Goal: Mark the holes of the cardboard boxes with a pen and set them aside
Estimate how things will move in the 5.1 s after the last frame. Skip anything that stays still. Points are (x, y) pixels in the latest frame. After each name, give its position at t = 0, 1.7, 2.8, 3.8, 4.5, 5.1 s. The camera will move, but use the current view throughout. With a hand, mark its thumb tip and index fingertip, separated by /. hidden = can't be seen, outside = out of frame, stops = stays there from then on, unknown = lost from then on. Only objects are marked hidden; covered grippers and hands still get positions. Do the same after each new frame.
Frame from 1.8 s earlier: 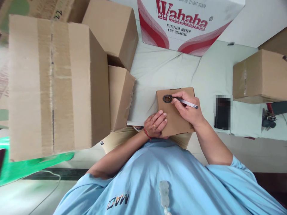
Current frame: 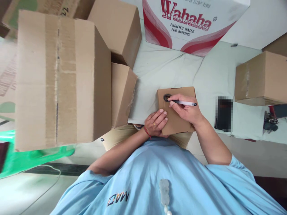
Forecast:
pen with black grip: (182, 102) (223, 106) (203, 115) stops
black smartphone: (224, 114) (224, 114) hidden (169, 112) (222, 117) (206, 109)
small square cardboard box with printed text: (177, 111) (179, 111) (178, 110) (183, 109) (178, 111) (178, 112)
left hand: (170, 138)/(168, 121) (171, 137)/(169, 120) (172, 137)/(170, 120) (169, 133)/(170, 120) (168, 132)/(169, 120) (166, 131)/(167, 119)
right hand: (170, 103)/(168, 101) (214, 101)/(211, 94) unknown

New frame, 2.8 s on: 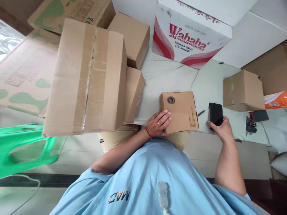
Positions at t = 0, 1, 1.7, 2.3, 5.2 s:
black smartphone: hidden (173, 112) (214, 120) (201, 112) (206, 114)
small square cardboard box with printed text: (179, 112) (183, 111) (177, 112) (177, 112) (223, 79)
narrow taped cardboard box: (86, 79) (86, 79) (86, 79) (86, 79) (115, 86)
left hand: (173, 137)/(172, 121) (170, 133)/(170, 121) (169, 133)/(171, 120) (167, 132)/(169, 119) unknown

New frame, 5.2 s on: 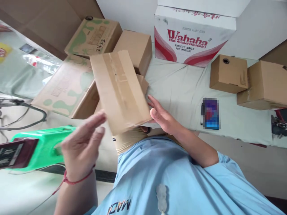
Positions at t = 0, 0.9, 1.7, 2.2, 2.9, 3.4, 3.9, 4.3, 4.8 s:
narrow taped cardboard box: (120, 91) (171, 106) (168, 112) (184, 113) (172, 113) (174, 106) (179, 103) (183, 102) (178, 100)
right hand: (149, 111)/(147, 96) (187, 122)/(182, 113) (189, 131)/(185, 122) (185, 146)/(192, 122) (184, 143)/(191, 122) (179, 130)/(178, 116) (193, 123)/(190, 111) (200, 120)/(195, 106) (196, 126)/(191, 113)

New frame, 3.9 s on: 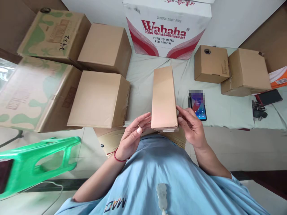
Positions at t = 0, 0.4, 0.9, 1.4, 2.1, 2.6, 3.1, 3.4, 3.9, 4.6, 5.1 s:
pen with black grip: (189, 102) (189, 102) (189, 102) (189, 102) (189, 102) (189, 102) (189, 102) (185, 102) (177, 100) (154, 67) (137, 52)
narrow taped cardboard box: (164, 99) (167, 99) (162, 98) (154, 99) (161, 100) (156, 103) (159, 105) (160, 108) (160, 108) (161, 110) (165, 112)
left hand: (141, 128)/(149, 114) (132, 127)/(147, 110) (128, 123)/(151, 117) (151, 123)/(145, 115) (157, 122)/(156, 128) (148, 121)/(147, 115) (168, 136)/(171, 118) (167, 140)/(171, 122) (167, 139)/(171, 121) (167, 145)/(168, 127) (169, 148)/(168, 131)
right hand: (179, 118)/(174, 106) (183, 115)/(178, 101) (180, 122)/(173, 110) (180, 119)/(176, 114) (181, 128)/(177, 117) (191, 113)/(189, 110) (186, 108)/(191, 105) (186, 110)/(190, 106) (182, 106)/(182, 100) (152, 67)/(154, 71) (153, 73)/(154, 78)

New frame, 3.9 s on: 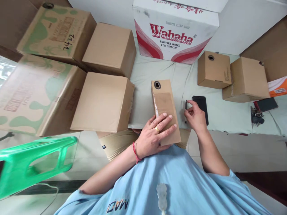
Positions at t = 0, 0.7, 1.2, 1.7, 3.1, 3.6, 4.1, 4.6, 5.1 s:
pen with black grip: (186, 107) (171, 79) (166, 71) (163, 72) (159, 77) (162, 77) (166, 77) (169, 77) (185, 101)
left hand: (171, 144)/(176, 126) (170, 149)/(171, 131) (171, 151)/(170, 135) (172, 153)/(171, 135) (173, 152)/(173, 134) (172, 151)/(173, 133) (172, 151)/(173, 133) (172, 151)/(173, 133) (171, 148)/(172, 130)
right hand: (186, 110)/(185, 104) (162, 73)/(162, 76) (161, 78)/(161, 83) (162, 81)/(162, 84) (155, 82)/(155, 85) (157, 84)/(157, 88) (160, 85)/(159, 89) (162, 80)/(163, 86) (183, 98)/(181, 94)

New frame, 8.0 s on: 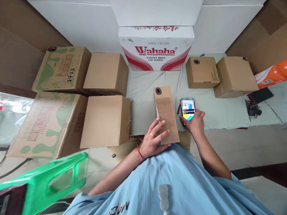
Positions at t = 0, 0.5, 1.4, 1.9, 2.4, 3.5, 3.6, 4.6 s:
black smartphone: (188, 111) (182, 111) stops
narrow taped cardboard box: (166, 115) (166, 115) (228, 116) (222, 113) (219, 113) stops
plain medium cardboard box: (105, 121) (105, 121) (105, 121) (105, 121) (105, 121) (147, 113) (150, 112) (153, 117)
left hand: (170, 144)/(170, 131) (156, 130)/(160, 120) (151, 124)/(153, 124) (154, 125)/(156, 125) (134, 135)/(137, 133) (123, 134)/(123, 122) (138, 137)/(136, 122) unknown
right hand: (181, 117)/(193, 110) (177, 115)/(182, 106) (235, 121)/(236, 114) (230, 117)/(233, 115) (252, 119)/(254, 113) (165, 119)/(157, 119) (165, 122)/(159, 121) (169, 133)/(167, 120)

